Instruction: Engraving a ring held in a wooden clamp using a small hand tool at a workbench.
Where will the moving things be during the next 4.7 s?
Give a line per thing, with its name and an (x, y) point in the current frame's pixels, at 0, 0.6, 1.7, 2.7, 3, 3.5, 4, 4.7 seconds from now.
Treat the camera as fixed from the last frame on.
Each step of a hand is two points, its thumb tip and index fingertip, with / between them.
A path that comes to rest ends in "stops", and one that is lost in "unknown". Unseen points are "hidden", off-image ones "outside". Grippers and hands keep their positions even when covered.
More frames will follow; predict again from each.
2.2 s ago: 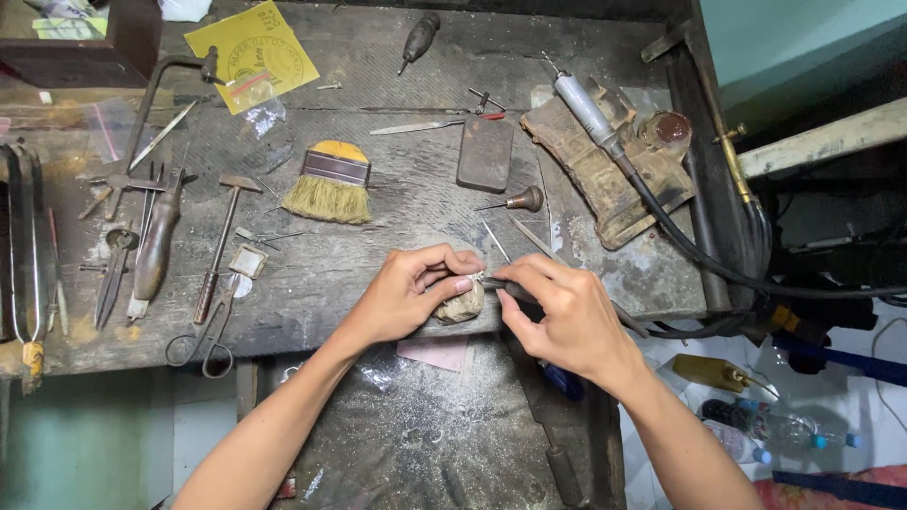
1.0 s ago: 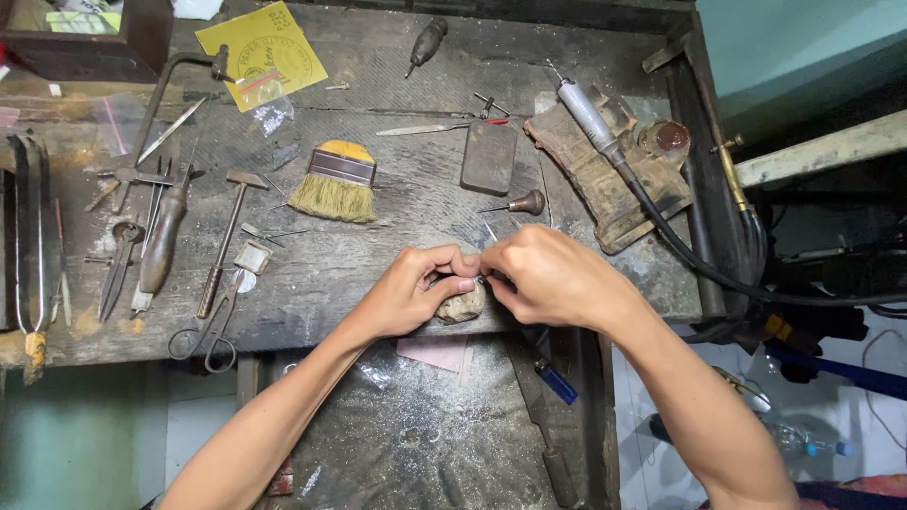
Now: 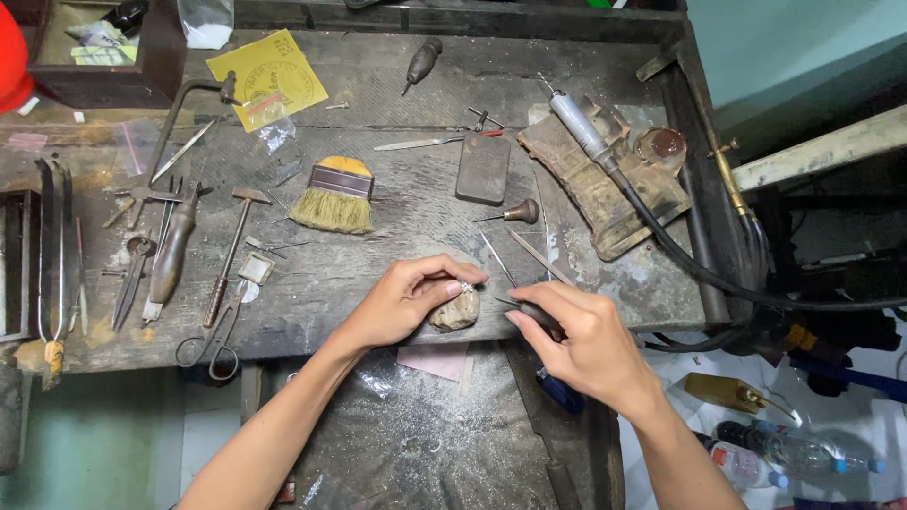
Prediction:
dark-handled engraving tool: (536, 315) (509, 297) (539, 311) (528, 303) (507, 312) (530, 316) (514, 306) (497, 295)
left hand: (461, 287)/(478, 281) (461, 288)/(472, 280) (464, 292)/(464, 270) (467, 295)/(459, 285) (461, 286)/(465, 275) (453, 279)/(471, 278) stops
right hand: (518, 312)/(505, 299) (491, 301)/(485, 280) (512, 308)/(508, 283) (501, 302)/(496, 274) (489, 310)/(480, 282) (501, 310)/(499, 288) (498, 301)/(487, 291) (488, 298)/(498, 294)

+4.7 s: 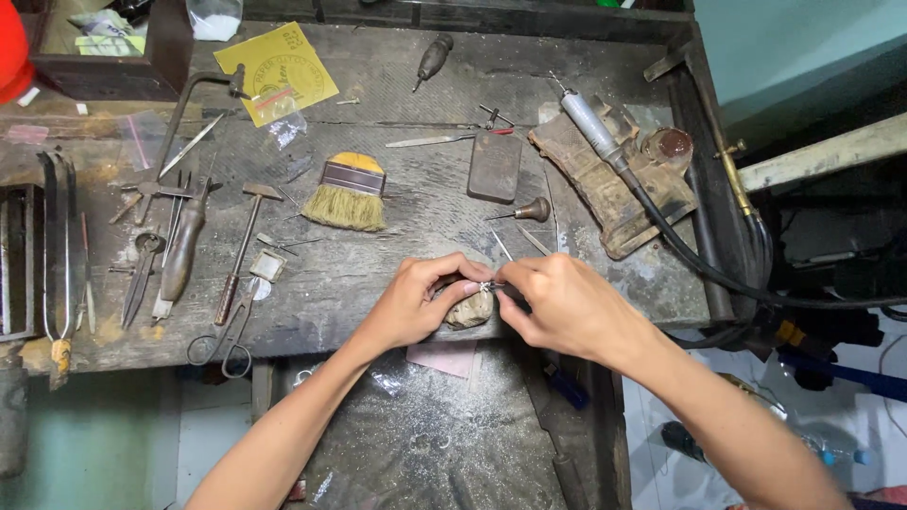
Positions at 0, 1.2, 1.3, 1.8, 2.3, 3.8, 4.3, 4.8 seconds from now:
dark-handled engraving tool: (513, 293) (511, 275) (511, 276) (540, 299) (519, 308) (533, 322) (530, 309) (520, 302)
right hand: (504, 297)/(514, 292) (503, 287)/(518, 284) (505, 287)/(522, 288) (529, 305)/(522, 292) (513, 312)/(501, 296) (514, 317)/(515, 292) (513, 305)/(506, 295) (505, 302)/(505, 295)

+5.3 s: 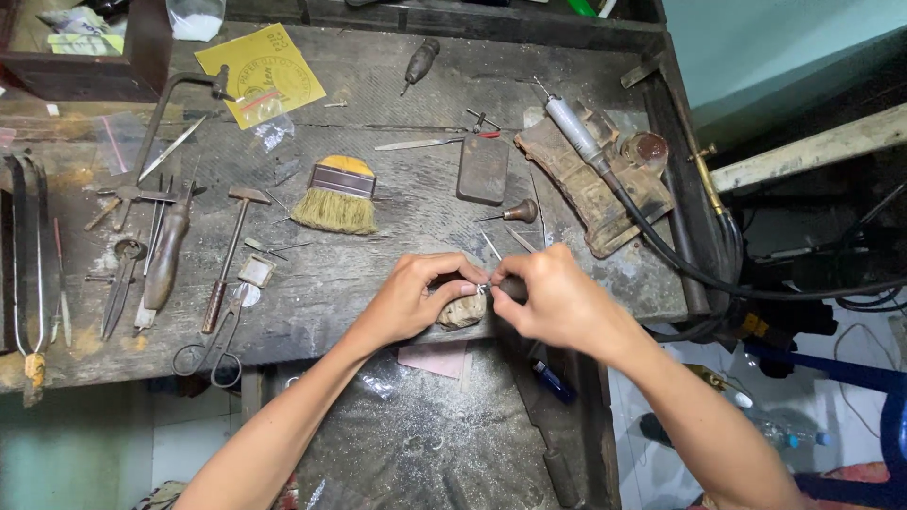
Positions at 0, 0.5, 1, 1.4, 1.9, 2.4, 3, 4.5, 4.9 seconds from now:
dark-handled engraving tool: (512, 288) (514, 285) (516, 287) (515, 315) (501, 314) (493, 308) (488, 305) (549, 343) (533, 342)
right hand: (498, 291)/(504, 289) (497, 292)/(507, 293) (498, 289)/(504, 287) (509, 317)/(496, 299) (496, 318)/(488, 298) (487, 322)/(489, 293) (488, 323)/(488, 295) (533, 337)/(532, 312) (510, 333)/(513, 314)

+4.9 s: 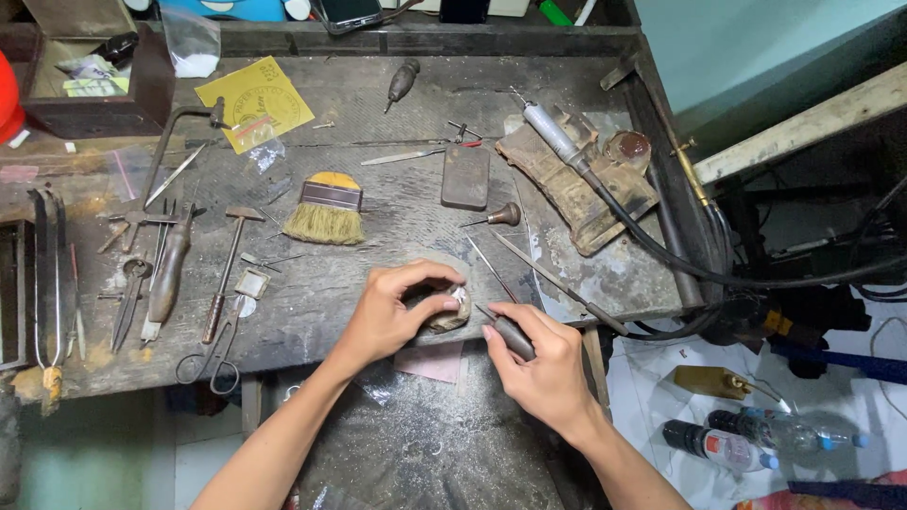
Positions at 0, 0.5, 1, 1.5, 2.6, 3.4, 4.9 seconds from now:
small silver ring: (459, 295) (470, 293) (479, 308) stops
dark-handled engraving tool: (512, 336) (526, 333) (528, 322) (515, 321) (502, 322) (498, 310) (499, 338)
left hand: (458, 300)/(461, 283) (471, 297)/(479, 284) (481, 316)/(487, 302) (483, 318)/(480, 308) (478, 318)/(473, 322) (479, 319)/(472, 321) (480, 324)/(472, 313)
right hand: (490, 328)/(491, 309) (504, 323)/(504, 309) (511, 317)/(502, 313) (500, 322)/(494, 311) (493, 325)/(505, 321) (491, 317)/(509, 317) (489, 339)/(488, 319)

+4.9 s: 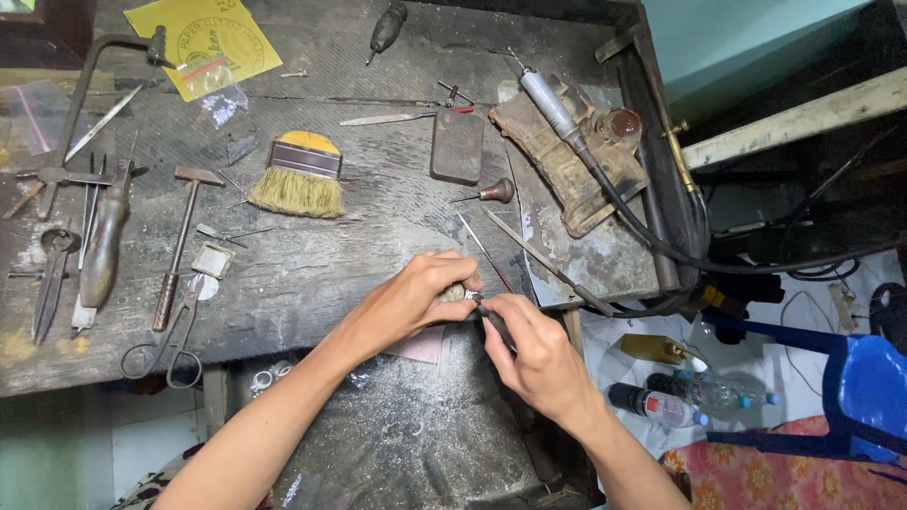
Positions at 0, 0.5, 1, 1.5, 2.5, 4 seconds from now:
dark-handled engraving tool: (497, 324) (494, 326) (489, 325) (508, 298) (504, 298) (500, 297)
right hand: (487, 325)/(486, 304) (484, 325)/(483, 306) (484, 327)/(485, 308) (490, 305)/(497, 299) stops

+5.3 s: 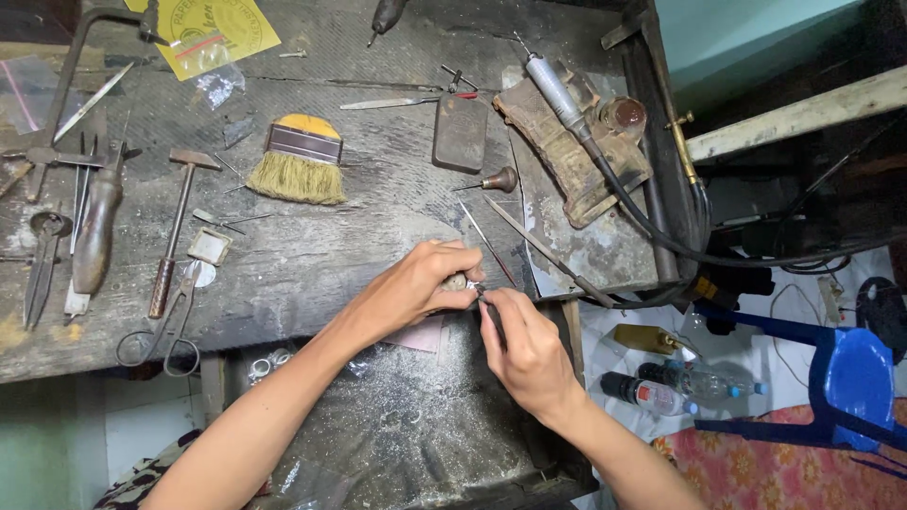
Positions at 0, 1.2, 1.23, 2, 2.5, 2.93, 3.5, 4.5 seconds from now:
dark-handled engraving tool: (493, 316) (484, 311) (484, 311) (545, 330) (531, 311) (523, 302) (512, 298) (501, 284)
left hand: (482, 301)/(471, 295) (486, 309)/(473, 300) (486, 311)/(472, 300) (504, 322)/(465, 291) (505, 312)/(482, 288) (492, 312)/(478, 286) (477, 295)/(472, 285) (477, 295)/(468, 289)
right hand: (483, 307)/(483, 298) (480, 312)/(481, 301) (480, 313)/(481, 301) (524, 318)/(531, 302) (513, 305)/(508, 294) (506, 301)/(496, 292) (499, 303)/(491, 287) (484, 290)/(492, 292)

